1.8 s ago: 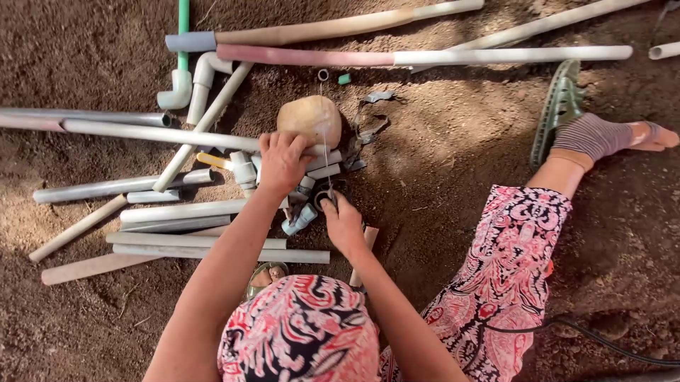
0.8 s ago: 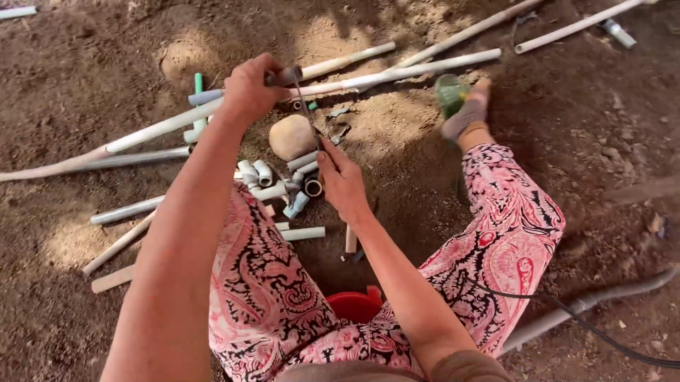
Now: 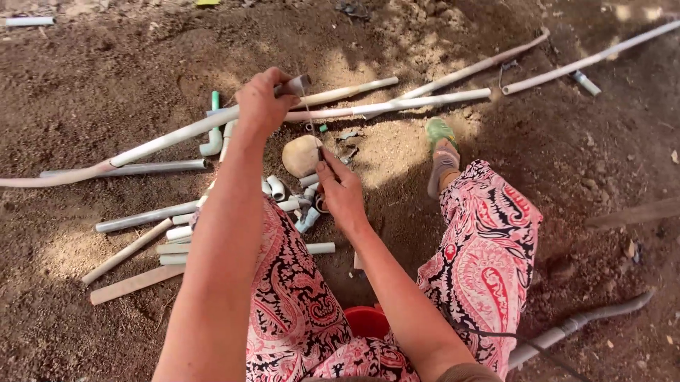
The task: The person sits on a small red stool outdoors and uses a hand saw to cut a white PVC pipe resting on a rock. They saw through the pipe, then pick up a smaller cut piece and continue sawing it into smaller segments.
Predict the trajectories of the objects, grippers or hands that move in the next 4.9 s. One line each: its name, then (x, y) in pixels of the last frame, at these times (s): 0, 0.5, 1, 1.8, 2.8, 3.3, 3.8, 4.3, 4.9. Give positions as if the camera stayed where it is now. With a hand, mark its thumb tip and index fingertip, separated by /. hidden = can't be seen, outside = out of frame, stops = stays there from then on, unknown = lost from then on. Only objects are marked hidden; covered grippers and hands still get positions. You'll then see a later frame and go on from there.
long white PVC pipe with a bent pinkish end: (149, 147) (150, 148) (160, 146) (180, 143) (193, 136) (199, 138) (203, 144) (204, 135) (194, 133)
hand saw with a thin blade and black handle: (314, 136) (327, 136) (328, 138) (328, 125) (340, 127) (343, 125) (346, 125) (346, 123) (340, 127)
left hand: (298, 97)/(293, 88) (305, 101)/(296, 90) (313, 100)/(306, 89) (306, 116)/(302, 107) (323, 111)/(315, 103) (326, 117)/(322, 109) (328, 121)/(323, 111) (327, 113)/(322, 102) (317, 109)/(311, 100)
right hand: (316, 164)/(322, 147) (331, 167)/(339, 154) (337, 171)/(340, 159) (337, 149)/(336, 143) (347, 149)/(346, 147) stops

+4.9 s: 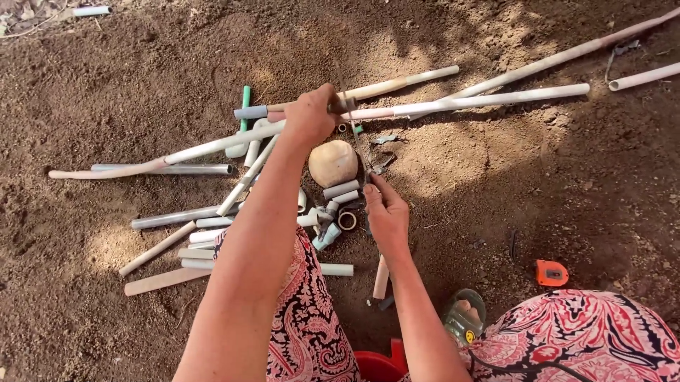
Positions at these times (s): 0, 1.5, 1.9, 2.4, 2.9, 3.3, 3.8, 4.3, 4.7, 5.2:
left hand: (342, 119)/(336, 107) (345, 123)/(342, 113) (348, 130)/(348, 121) (345, 131)/(348, 123) (344, 124)/(344, 115) (345, 136)/(348, 128) (340, 130)/(343, 120) (344, 130)/(344, 118) (342, 127)/(342, 115) (345, 133)/(343, 120)

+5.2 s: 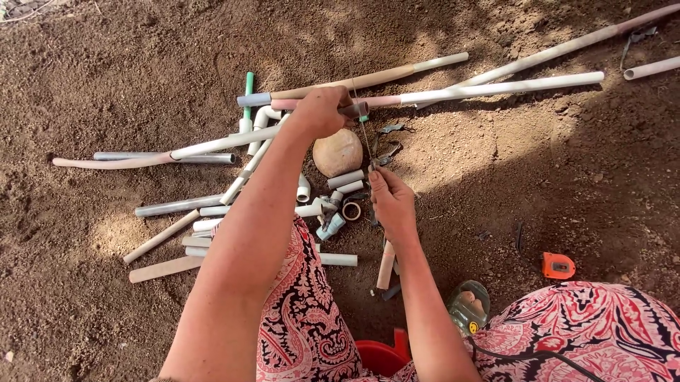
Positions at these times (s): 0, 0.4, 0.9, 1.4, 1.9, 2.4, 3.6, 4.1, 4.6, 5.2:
hand saw with a thin blade and black handle: (368, 143) (399, 135) (380, 136) (378, 133) (377, 134) (368, 131) (368, 133) (366, 137) stops
left hand: (349, 122)/(347, 108) (349, 120)/(347, 105) (356, 120)/(354, 103) (357, 120)/(353, 103) (357, 124)/(353, 107) (354, 110)/(356, 98) (355, 111)/(358, 101) (355, 106)/(352, 99) (350, 112)/(351, 105) (347, 104)/(343, 96)
right hand: (374, 172)/(368, 169) (400, 164)/(381, 161) (382, 171)/(380, 157) (378, 173)/(380, 159) (378, 174)/(380, 160) (376, 175)/(379, 158) (372, 174)/(377, 158) stops

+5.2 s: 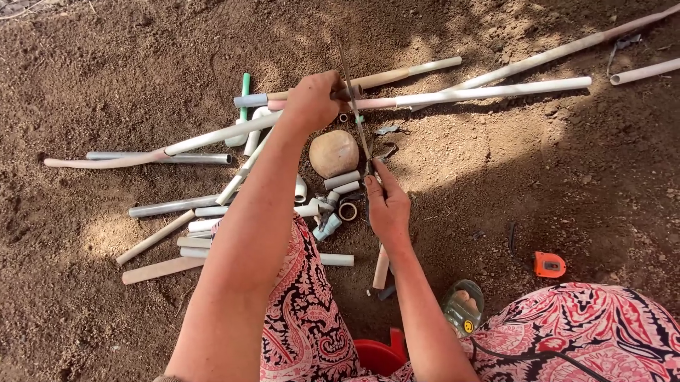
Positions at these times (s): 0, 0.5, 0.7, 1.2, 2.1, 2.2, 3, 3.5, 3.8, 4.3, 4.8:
left hand: (347, 103)/(343, 95) (347, 127)/(345, 120) (348, 116)/(346, 106) (346, 110)/(345, 100) (350, 108)/(347, 100) (348, 109)/(348, 100) (348, 108)/(347, 98) (343, 109)/(345, 104) (347, 111)/(351, 108) (354, 110)/(351, 102) (359, 116)/(358, 111)
right hand: (370, 177)/(375, 159) (369, 179)/(374, 163) (370, 175)/(374, 160) (370, 177)/(373, 160) (367, 177)/(371, 162) (367, 178)/(372, 161) (366, 177)/(369, 163) (367, 180)/(366, 171) (368, 177)/(365, 173) (370, 178)/(379, 167) (369, 176)/(379, 167)

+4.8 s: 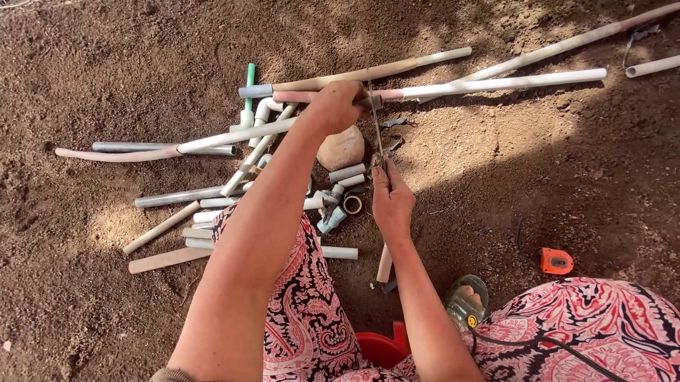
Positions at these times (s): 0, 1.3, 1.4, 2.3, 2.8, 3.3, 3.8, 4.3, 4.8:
long white PVC pipe with a bent pinkish end: (215, 141) (201, 135) (203, 140) (253, 158) (240, 140) (242, 146) (254, 135) stops
hand saw with a thin blade and black handle: (378, 136) (414, 123) (503, 67) (446, 98) (434, 105) (401, 110) (409, 112) (395, 138) (402, 150)
left hand: (366, 109)/(365, 105) (370, 83)/(367, 77) (375, 81)/(370, 73) (399, 84)/(395, 81) (351, 148)/(349, 123) (364, 148)/(354, 116) (367, 132)/(360, 104) (375, 125)/(368, 115) (376, 125)/(372, 113)
right hand: (375, 170)/(385, 161) (405, 129)/(418, 98) (485, 66)/(495, 45) (637, 60)/(626, 72) (432, 145)/(433, 146) (399, 135)/(399, 136) (400, 141)/(404, 139) (408, 162)/(407, 157) (418, 174)/(412, 168)

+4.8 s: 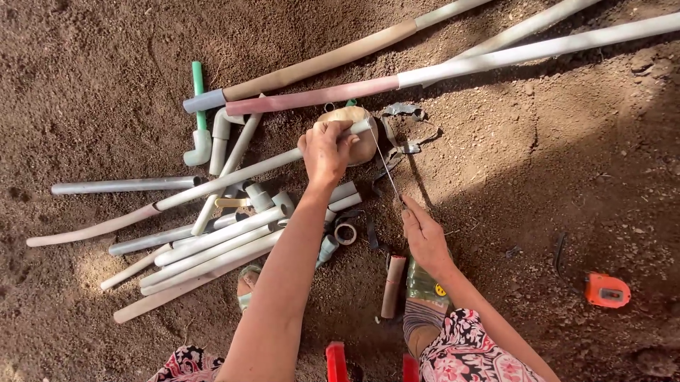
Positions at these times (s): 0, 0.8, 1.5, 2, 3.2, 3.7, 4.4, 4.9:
hand saw with a thin blade and black handle: (389, 176) (390, 171) (388, 175) (378, 155) (387, 173) (380, 161) (381, 163) (374, 140)
right hand: (410, 211)/(405, 197) (405, 200)/(402, 189) (402, 207)/(402, 191) (391, 187)/(391, 173) (399, 204)/(399, 189) (391, 190)/(392, 178) (392, 194)/(393, 180) (384, 172)/(384, 161)

